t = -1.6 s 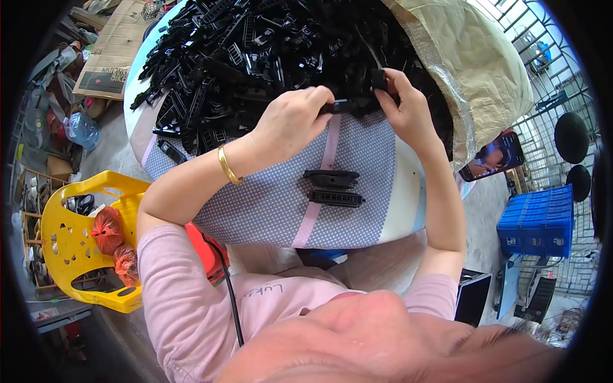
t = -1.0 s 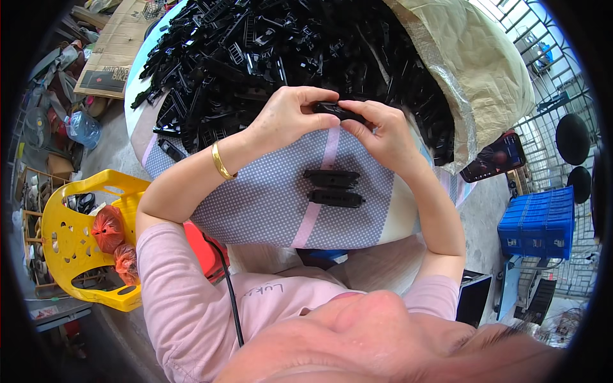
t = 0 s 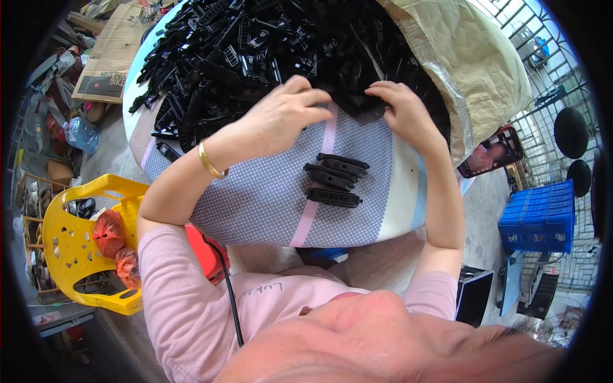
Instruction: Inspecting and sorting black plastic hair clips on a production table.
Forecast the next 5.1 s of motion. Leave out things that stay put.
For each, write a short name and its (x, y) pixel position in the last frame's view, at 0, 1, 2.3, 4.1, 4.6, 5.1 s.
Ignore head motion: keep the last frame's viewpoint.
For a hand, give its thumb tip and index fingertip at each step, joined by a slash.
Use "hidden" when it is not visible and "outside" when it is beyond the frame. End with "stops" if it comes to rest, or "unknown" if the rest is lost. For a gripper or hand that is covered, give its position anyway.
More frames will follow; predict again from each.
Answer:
black plastic hair clip: hidden (333, 105) (340, 158) stops
black plastic hair clip: hidden hidden hidden (333, 119) (337, 126) (341, 149)
left hand: (304, 125)/(327, 117) (328, 118)/(328, 92) (329, 140)/(340, 128) (330, 98)/(336, 113) (326, 137)/(337, 111) (333, 162)/(338, 141)
right hand: (385, 107)/(373, 91) (347, 102)/(338, 103) (383, 97)/(377, 87) (340, 134)/(334, 105) (342, 145)/(342, 114) (362, 108)/(360, 97)

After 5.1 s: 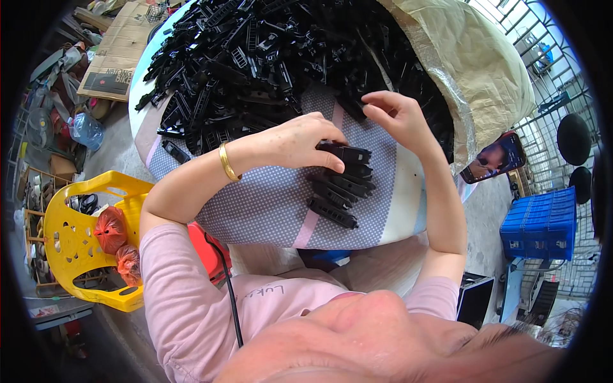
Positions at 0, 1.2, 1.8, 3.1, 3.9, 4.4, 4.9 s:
black plastic hair clip: hidden (339, 126) (337, 127) (356, 174) stops
black plastic hair clip: hidden hidden hidden (334, 97) (349, 103) (350, 129) (364, 144)
left hand: (336, 164)/(342, 145) (333, 98)/(338, 118) (328, 139)/(335, 115) (327, 81)/(328, 76) (342, 106)/(345, 87) (348, 135)/(349, 121) (339, 118)/(346, 106)
right hand: (365, 112)/(364, 101) (344, 138)/(343, 115) (344, 146)/(346, 118) (359, 100)/(357, 76) (346, 128)/(345, 99) (382, 92)/(375, 86) (373, 116)/(368, 102)

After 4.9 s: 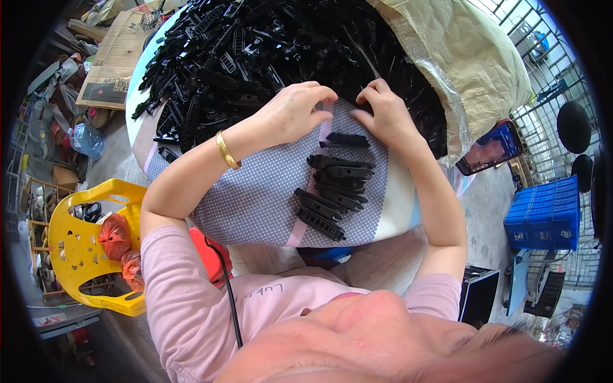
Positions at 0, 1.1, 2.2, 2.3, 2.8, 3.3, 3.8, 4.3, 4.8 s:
black plastic hair clip: hidden (335, 96) (335, 143) (345, 153) (360, 169) (360, 169) (360, 169) (360, 169) hidden
black plastic hair clip: hidden hidden hidden hidden (320, 104) (326, 105) (325, 106) (334, 111) (350, 154)
left hand: (329, 116)/(336, 103) (317, 95)/(326, 82) (331, 144)/(338, 130) (335, 150)/(342, 140) (318, 119)/(319, 91) (329, 123)/(320, 87) (328, 117)/(328, 94) (323, 119)/(329, 99) (335, 153)/(338, 142)
right hand: (365, 113)/(360, 98) (340, 111)/(350, 96) (360, 96)/(361, 87) (353, 109)/(356, 91) (359, 121)/(359, 103) (331, 125)/(331, 100) (338, 124)/(333, 99) (340, 130)/(345, 104) (381, 102)/(380, 84)

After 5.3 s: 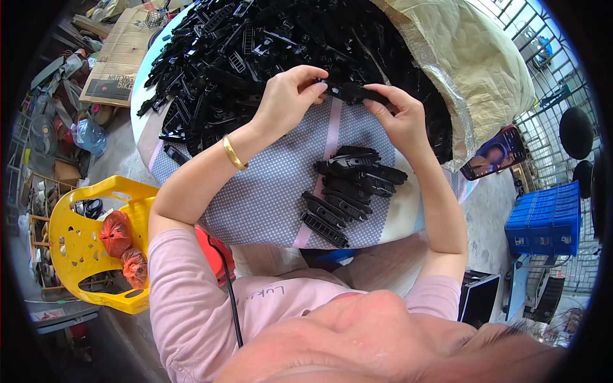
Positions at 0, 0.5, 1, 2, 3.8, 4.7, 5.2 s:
black plastic hair clip: (345, 91) (343, 107) (342, 114) (346, 146) stops
left hand: (321, 87)/(325, 74) (327, 112)/(331, 90) (333, 123)/(340, 97) (355, 109)/(337, 96) (328, 119)/(337, 101) (319, 111)/(328, 95) (330, 109)/(331, 88)
right hand: (365, 101)/(364, 85) (349, 112)/(342, 97) (341, 139)/(347, 106) (386, 120)/(391, 106) unknown

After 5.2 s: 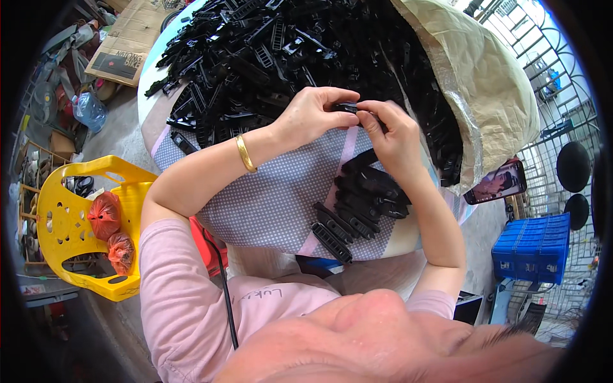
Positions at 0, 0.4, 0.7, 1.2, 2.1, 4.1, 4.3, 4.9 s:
black plastic hair clip: (349, 109) (363, 123) (367, 134) hidden hidden hidden hidden hidden
black plastic hair clip: hidden hidden hidden (379, 139) (360, 108) (351, 176) stops
black plastic hair clip: hidden hidden hidden hidden hidden hidden (364, 141) (351, 114)
left hand: (353, 120)/(355, 100) (347, 126)/(361, 109) (358, 142)/(367, 128) (363, 145)/(370, 128) (358, 130)/(357, 91) (354, 137)/(370, 135) (358, 138)/(369, 134) (356, 106)/(363, 103)
right hand: (363, 115)/(365, 102) (365, 140)/(369, 114) (396, 119)/(388, 106) (382, 148)/(384, 129) (362, 128)/(367, 108) (416, 110)/(420, 92) (409, 111)/(414, 96) (391, 111)/(390, 105)

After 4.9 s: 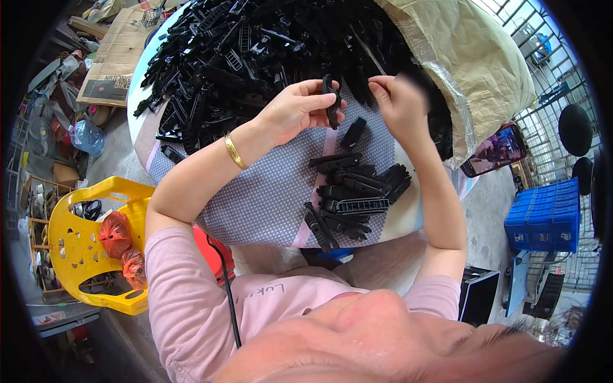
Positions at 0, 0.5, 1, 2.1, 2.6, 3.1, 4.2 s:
black plastic hair clip: (330, 101) (331, 95) (343, 100) (327, 150) stops
black plastic hair clip: hidden hidden hidden (380, 92) (353, 95) (340, 88) (348, 96)
left hand: (331, 92)/(339, 88) (331, 98)/(334, 79) (339, 103)/(338, 85) (376, 102)/(383, 75) (344, 102)/(358, 92) (334, 88)/(341, 76) (337, 107)/(346, 85)
right hand: (368, 91)/(368, 85) (362, 107)/(369, 88) (348, 115)/(349, 90) (402, 90)/(409, 72) (378, 89)/(380, 76) (373, 80)/(361, 75) (350, 115)/(357, 90)

